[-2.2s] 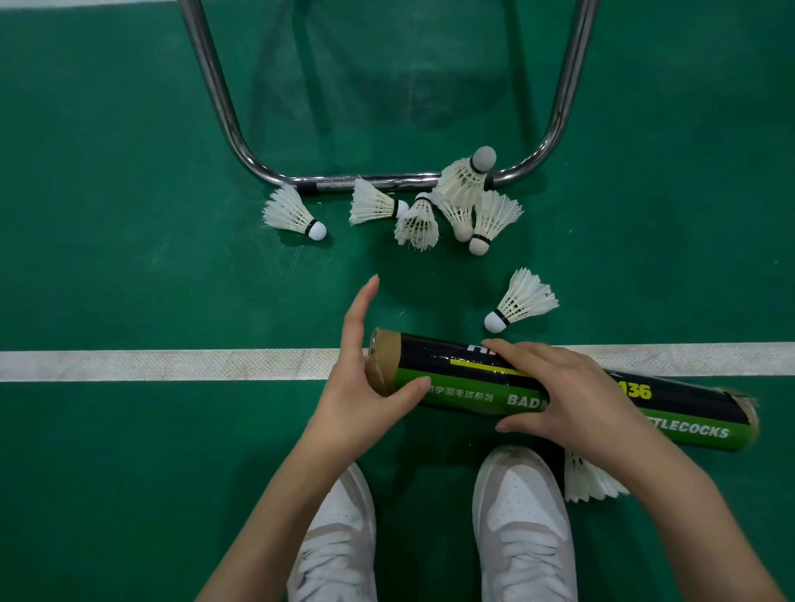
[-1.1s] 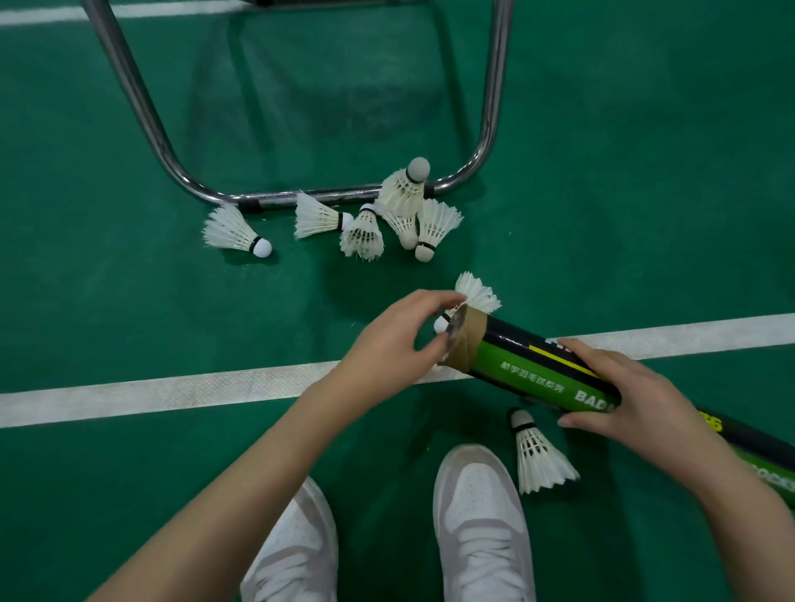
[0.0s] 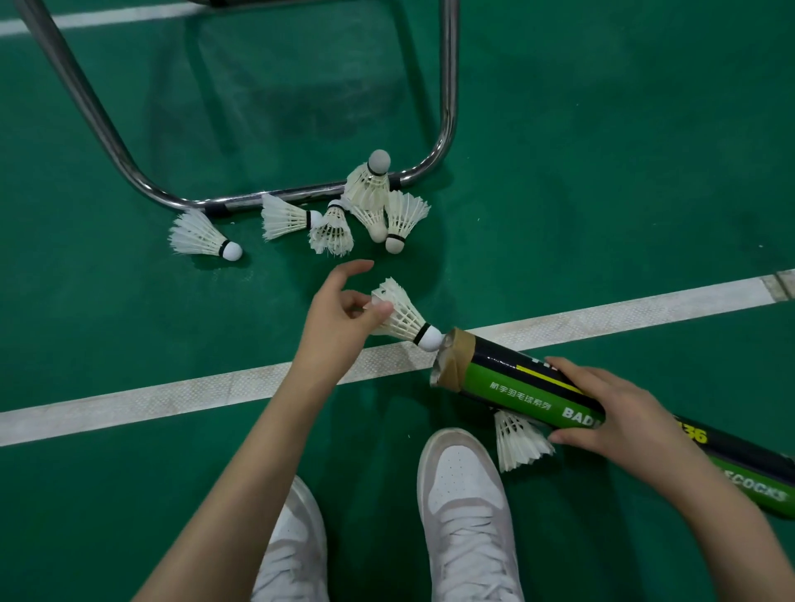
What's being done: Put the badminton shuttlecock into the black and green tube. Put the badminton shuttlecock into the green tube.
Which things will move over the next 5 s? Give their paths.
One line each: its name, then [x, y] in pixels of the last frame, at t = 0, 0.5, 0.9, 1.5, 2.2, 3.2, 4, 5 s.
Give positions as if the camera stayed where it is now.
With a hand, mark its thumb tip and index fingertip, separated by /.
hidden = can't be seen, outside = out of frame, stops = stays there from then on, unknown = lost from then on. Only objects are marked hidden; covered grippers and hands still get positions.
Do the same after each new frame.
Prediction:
black and green shuttlecock tube: [621, 420] [587, 407] [579, 410] [531, 395] [518, 394] [494, 285] hidden hidden
white feather shuttlecock: [405, 315] [412, 330] [402, 338] hidden hidden hidden hidden hidden
left hand: [388, 298]/[374, 260] [412, 338]/[406, 299] [404, 345]/[398, 306] [403, 371]/[377, 292] [399, 382]/[384, 285] [356, 264]/[287, 92] unknown
right hand: [542, 437]/[543, 351] [514, 431]/[516, 343] [507, 434]/[506, 345] [475, 433]/[472, 338] [463, 435]/[457, 339] [441, 345]/[437, 224] unknown

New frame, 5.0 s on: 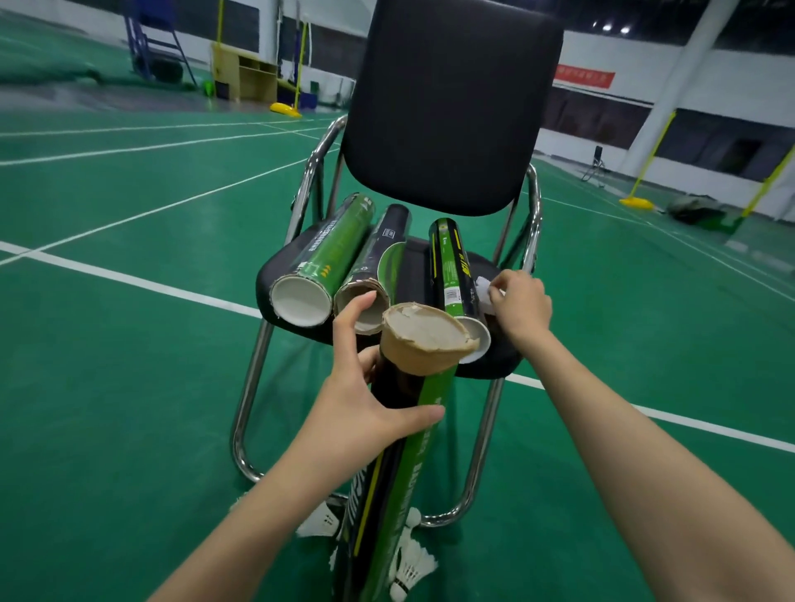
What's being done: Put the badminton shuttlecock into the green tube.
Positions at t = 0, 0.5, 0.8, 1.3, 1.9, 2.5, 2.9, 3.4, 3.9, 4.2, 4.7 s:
black and green shuttlecock tube: [391, 453] [375, 532] [369, 543] [371, 558] [367, 568] [369, 582] outside hidden hidden hidden [581, 178]
white plastic tube lid: [487, 293] [429, 411] [391, 466] [404, 490] [404, 492] [413, 505] [396, 563] hidden hidden hidden [665, 126]
left hand: [441, 411]/[386, 295] [426, 524]/[379, 399] [420, 548]/[370, 421] [427, 562]/[394, 445] [377, 464]/[391, 456] [387, 486]/[390, 457] [373, 533]/[394, 499] unknown
right hand: [496, 283]/[494, 286] [442, 433]/[443, 434] [409, 485]/[407, 489] [412, 513]/[410, 498] [388, 510]/[400, 436] [387, 515]/[409, 446] [375, 577]/[389, 513] unknown

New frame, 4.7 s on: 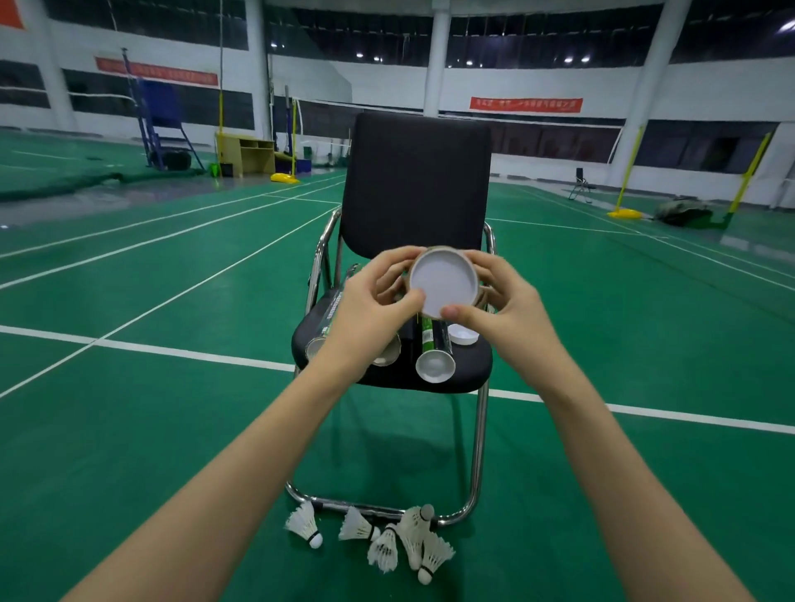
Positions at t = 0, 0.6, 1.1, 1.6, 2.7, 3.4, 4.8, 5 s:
black and green shuttlecock tube: [440, 288] [401, 323] [400, 324] [400, 324] [400, 324] [400, 324] hidden hidden
green shuttlecock tube: [376, 307] [376, 307] [373, 311] [335, 300] [398, 322] [541, 505] outside outside
white plastic tube lid: [443, 283] [399, 361] [396, 364] [396, 364] [396, 364] [396, 364] hidden hidden
white feather shuttlecock: [384, 547] [384, 547] [384, 547] [384, 547] [384, 547] [384, 547] [376, 595] outside
left hand: [424, 293]/[430, 254] [395, 349]/[399, 328] [356, 327]/[364, 319] [287, 299]/[280, 292] [254, 322]/[253, 307] [382, 459]/[383, 449] [354, 580]/[367, 584] [360, 597]/[377, 599]
right hand: [435, 312]/[452, 257] [413, 359]/[411, 330] [417, 360]/[422, 339] [413, 359]/[417, 337] [393, 351]/[395, 279] [476, 532]/[466, 445] outside outside

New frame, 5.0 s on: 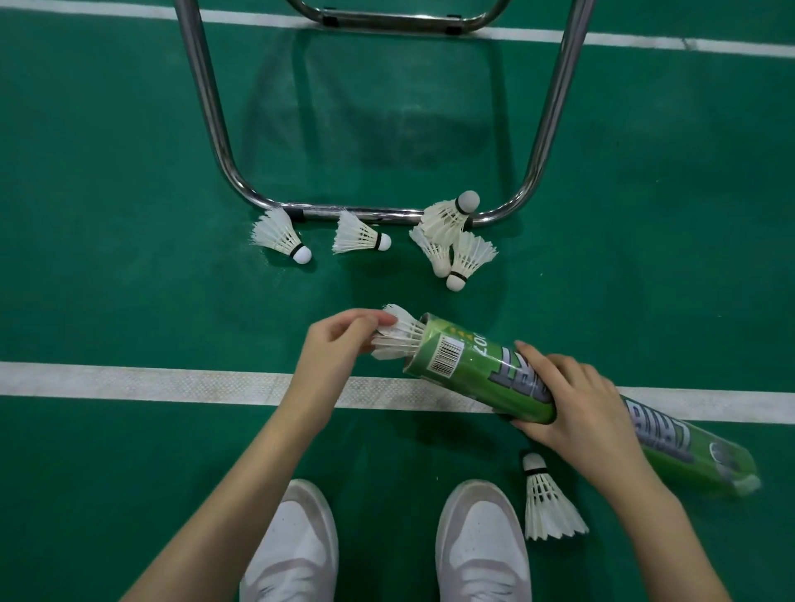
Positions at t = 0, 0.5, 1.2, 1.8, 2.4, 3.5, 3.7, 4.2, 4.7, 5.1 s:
green shuttlecock tube: [581, 405] [574, 406] [583, 413] [719, 518] outside [662, 497] [648, 469] [594, 448] [579, 443] [564, 448]
white feather shuttlecock: [548, 499] [548, 499] [548, 499] [548, 499] [549, 496] [450, 388] [433, 389] [417, 381] hidden hidden
left hand: [372, 319]/[398, 321] [408, 352]/[416, 316] [470, 391]/[474, 291] [505, 452]/[506, 380] [571, 584]/[550, 470] [433, 411]/[452, 410] [417, 396]/[431, 399] [429, 410]/[429, 407] [445, 422]/[421, 381] [450, 431]/[432, 382]
right hand: [510, 432]/[519, 346] [507, 436]/[513, 348] [515, 439]/[520, 350] [628, 525]/[651, 425] outside/[713, 520] [582, 519]/[597, 418] [570, 495]/[580, 397] [527, 484]/[532, 386] [518, 484]/[523, 385] [508, 485]/[509, 386]

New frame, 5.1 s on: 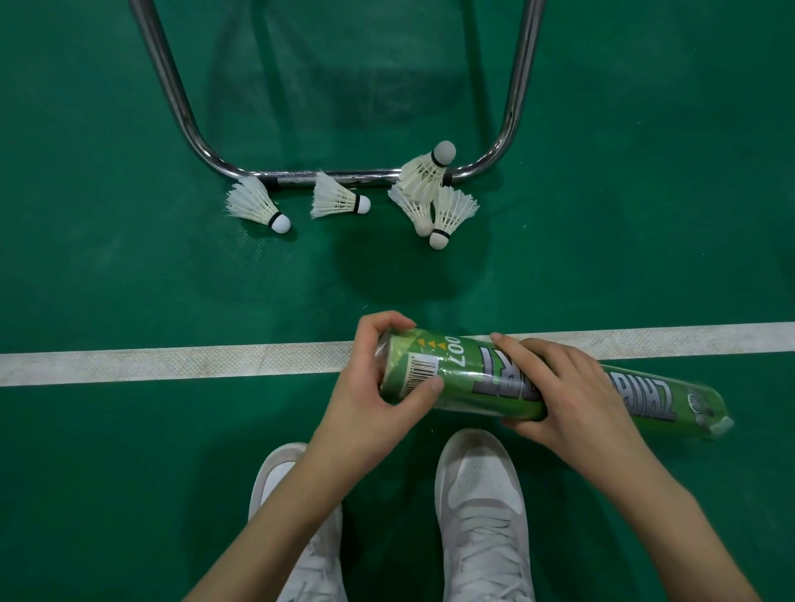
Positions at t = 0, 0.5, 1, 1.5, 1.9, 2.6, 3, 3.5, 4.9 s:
green shuttlecock tube: [553, 385] [541, 384] [562, 360] [587, 277] [607, 297] [645, 351] [606, 363] [570, 351] [526, 335]
white feather shuttlecock: [448, 216] [448, 216] [448, 216] [448, 216] [448, 216] [443, 240] [416, 268] [393, 287] hidden
left hand: [440, 378]/[418, 330] [429, 376]/[419, 298] [447, 332]/[428, 238] [451, 260]/[429, 177] [494, 257]/[475, 186] [430, 229]/[457, 187] [405, 257]/[385, 221] [396, 293]/[372, 250] [408, 307]/[389, 238]
right hand: [502, 430]/[498, 335] [484, 431]/[479, 337] [503, 401]/[494, 308] [508, 310]/[499, 224] [528, 327]/[536, 241] [567, 368]/[586, 283] [536, 379]/[547, 295] [505, 392]/[504, 299] [476, 391]/[472, 296]

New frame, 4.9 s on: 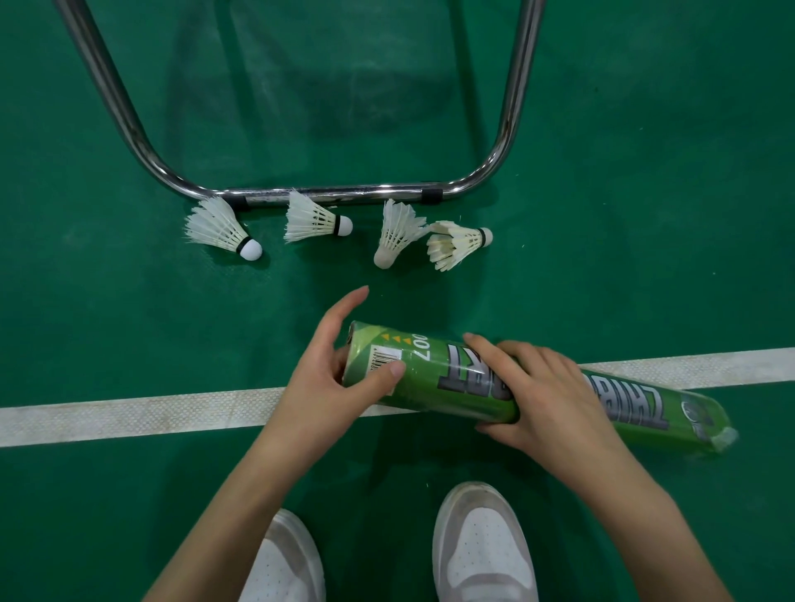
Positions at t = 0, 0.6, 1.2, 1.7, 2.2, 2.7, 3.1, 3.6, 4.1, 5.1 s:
green shuttlecock tube: [537, 389] [538, 387] [594, 391] [633, 412] [645, 417] [582, 401] [561, 392] [548, 390] [543, 396] [572, 383]
white feather shuttlecock: [457, 243] [457, 243] [457, 243] [470, 241] [460, 261] [390, 332] [367, 338] hidden hidden hidden
left hand: [400, 362]/[375, 280] [432, 373]/[390, 270] [407, 293]/[399, 247] [476, 257]/[472, 225] [430, 262]/[443, 244] [380, 337]/[396, 320] [373, 366]/[372, 316] [396, 381]/[382, 307] [394, 369]/[346, 276] [400, 289]/[390, 228]
right hand: [478, 441]/[471, 336] [482, 439]/[474, 334] [523, 432]/[526, 329] [557, 440]/[566, 337] [566, 440]/[579, 340] [510, 438]/[511, 337] [490, 441]/[488, 333] [485, 437]/[481, 330] [480, 447]/[473, 338] [503, 427]/[504, 322]

